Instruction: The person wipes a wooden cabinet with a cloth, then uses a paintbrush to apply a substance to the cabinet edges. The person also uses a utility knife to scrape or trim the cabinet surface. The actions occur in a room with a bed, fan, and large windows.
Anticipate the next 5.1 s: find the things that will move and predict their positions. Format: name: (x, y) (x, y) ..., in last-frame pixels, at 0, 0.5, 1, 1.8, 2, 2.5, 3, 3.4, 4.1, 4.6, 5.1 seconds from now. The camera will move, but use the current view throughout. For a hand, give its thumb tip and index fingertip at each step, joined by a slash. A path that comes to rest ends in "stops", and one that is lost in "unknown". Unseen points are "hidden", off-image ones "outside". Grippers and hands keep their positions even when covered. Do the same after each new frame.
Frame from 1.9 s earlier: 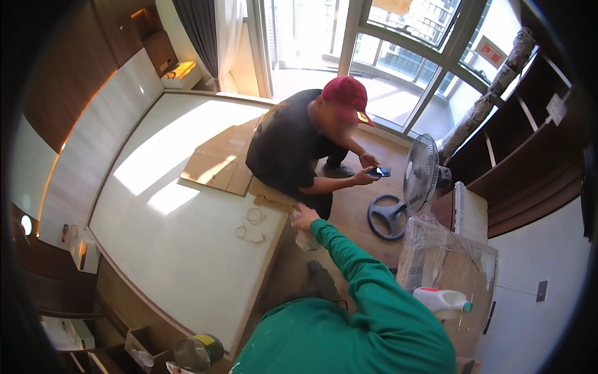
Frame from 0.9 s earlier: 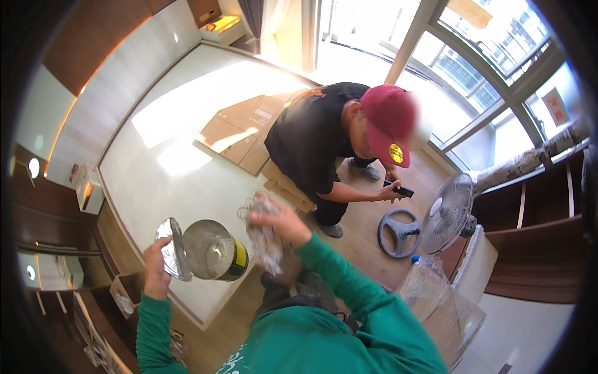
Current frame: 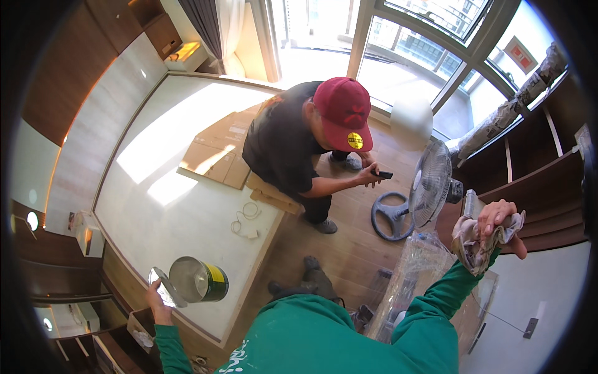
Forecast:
stained grey-white cloth rag: (478, 243) (352, 258) (283, 271) (349, 282) (340, 294) (334, 307) (321, 302) (481, 216) (245, 335) outside (253, 344)
green and yellow metal can with foil lid: (196, 280) (209, 322) (243, 368) outside outside outside outside outside outside outside outside
left hand: (158, 279)/(161, 275) (181, 334)/(183, 331) outside outside outside outside outside outside outside stops
right hand: (517, 252)/(495, 216) (335, 243)/(340, 236) (268, 272)/(261, 258) (346, 273)/(345, 267) (334, 286)/(332, 280) (325, 303)/(326, 296) (305, 286)/(312, 285) (498, 193)/(509, 198) (231, 342)/(223, 325) outside (328, 277)/(334, 278)

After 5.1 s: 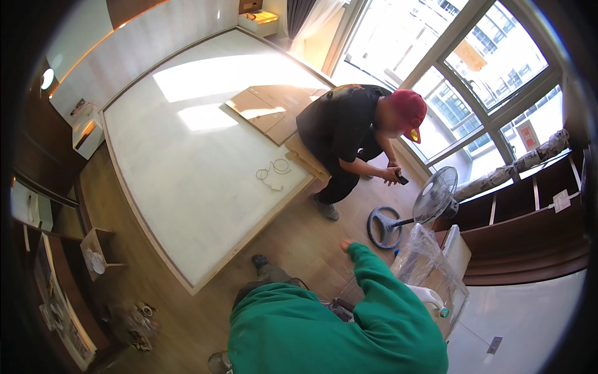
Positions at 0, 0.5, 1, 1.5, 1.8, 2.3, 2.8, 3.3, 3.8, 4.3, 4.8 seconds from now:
stained grey-white cloth rag: (255, 286) (299, 256) (215, 289) (135, 321) (143, 316) (154, 308) (142, 312) (148, 308) (149, 336) (208, 344) (398, 315)
green and yellow metal can with foil lid: (219, 363) (196, 362) (166, 352) (134, 346) (130, 339) (135, 333) (136, 331) (138, 329) (148, 329) (152, 335) (165, 354)
left hand: (203, 346)/(208, 341) (180, 347)/(185, 344) (146, 360)/(149, 356) (114, 347)/(118, 343) (111, 337)/(115, 335) (116, 328)/(120, 332) (116, 326)/(121, 328) (117, 324)/(122, 326) (119, 321)/(126, 318) (122, 335)/(134, 331) (142, 339)/(151, 335)
right hand: (337, 244)/(339, 248) (288, 241)/(289, 239) (200, 270)/(200, 266) (135, 345)/(134, 342) (142, 340)/(140, 337) (150, 327)/(149, 323) (152, 326)/(151, 321) (151, 329)/(149, 323) (142, 329)/(138, 322) (193, 320)/(190, 327) (421, 313)/(419, 301)

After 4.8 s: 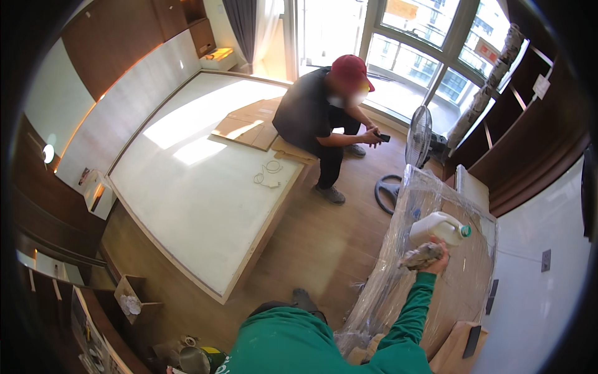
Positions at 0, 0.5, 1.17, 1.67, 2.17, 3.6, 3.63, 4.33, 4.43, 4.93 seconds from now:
stained grey-white cloth rag: (421, 256) (442, 236) (346, 240) (158, 277) (143, 310) (145, 285) (145, 285) (93, 315) (88, 317) (72, 317)
green and yellow metal can with foil lid: (199, 361) outside outside outside (148, 365) (154, 338) (154, 338) (154, 338) (154, 338) hidden
white plastic jug with green cap: (437, 230) (434, 229) (324, 239) (154, 280) (134, 314) hidden hidden hidden hidden hidden
left hand: (172, 345)/(182, 341) outside/(185, 373) outside outside outside (168, 348)/(171, 346) (168, 348)/(171, 346) (95, 321)/(97, 321) (88, 323)/(89, 320) (72, 317)/(72, 314)
right hand: (444, 245)/(438, 235) (463, 226)/(455, 216) (350, 228)/(348, 209) (139, 260)/(143, 263) (135, 312)/(139, 314) (140, 282)/(144, 285) (139, 282)/(143, 285) (88, 313)/(90, 313) (82, 312)/(84, 313) (68, 317)/(67, 315)

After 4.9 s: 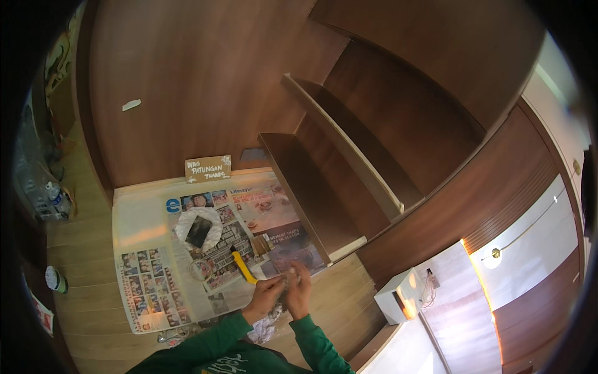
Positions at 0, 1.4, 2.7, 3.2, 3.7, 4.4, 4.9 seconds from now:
stained grey-white cloth rag: (285, 285) (368, 209) (295, 192) (317, 166) (310, 130) (312, 117) (300, 141)
left hand: (284, 284)/(289, 280) (358, 208)/(357, 198) (296, 191)/(294, 186) (252, 182)/(249, 186) (258, 194)/(248, 196) stops
right hand: (290, 273)/(294, 264) (415, 170)/(415, 171) (298, 195)/(306, 183) (319, 143)/(324, 139) (314, 109)/(322, 106) (318, 98)/(321, 97) (301, 125)/(305, 125)

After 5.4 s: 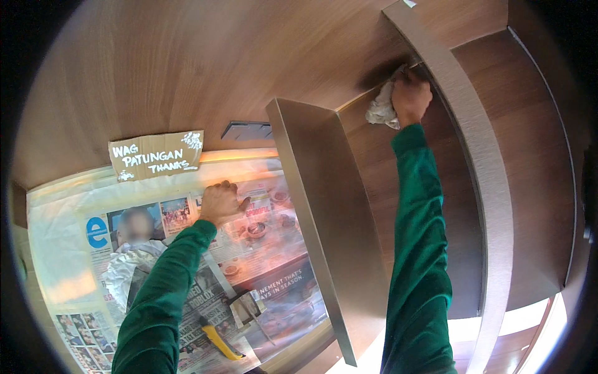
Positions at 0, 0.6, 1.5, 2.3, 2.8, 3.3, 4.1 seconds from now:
stained grey-white cloth rag: (384, 105) (373, 246) outside (293, 341) (306, 119) (310, 107) (305, 115)
left hand: (247, 200)/(230, 194) (246, 195)/(228, 192) outside (270, 355)/(259, 344) (141, 355)/(140, 349) (141, 354)/(146, 353) (147, 344)/(148, 342)
right hand: (397, 79)/(399, 72) (373, 203)/(368, 191) outside/(375, 362) (333, 299)/(320, 285) (337, 105)/(331, 104) (318, 109)/(326, 106) (326, 108)/(328, 103)

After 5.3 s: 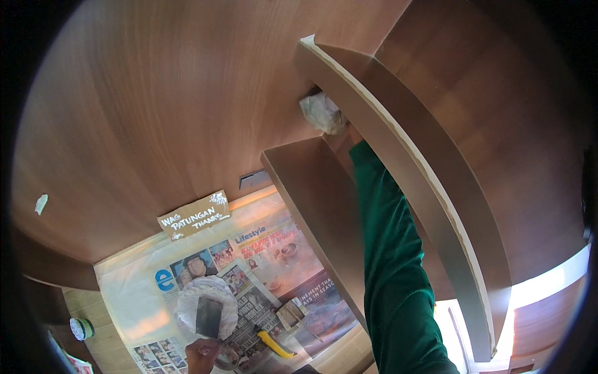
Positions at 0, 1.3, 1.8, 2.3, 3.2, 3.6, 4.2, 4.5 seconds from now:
stained grey-white cloth rag: (321, 112) (363, 132) (347, 169) (314, 349) outside outside outside outside
left hand: (216, 346)/(213, 345) (215, 351)/(213, 351) (213, 353)/(211, 353) (292, 344)/(299, 328) outside outside outside outside
right hand: (356, 103)/(353, 99) (364, 84)/(372, 85) (337, 137)/(342, 133) (336, 314)/(323, 308) outside outside outside outside

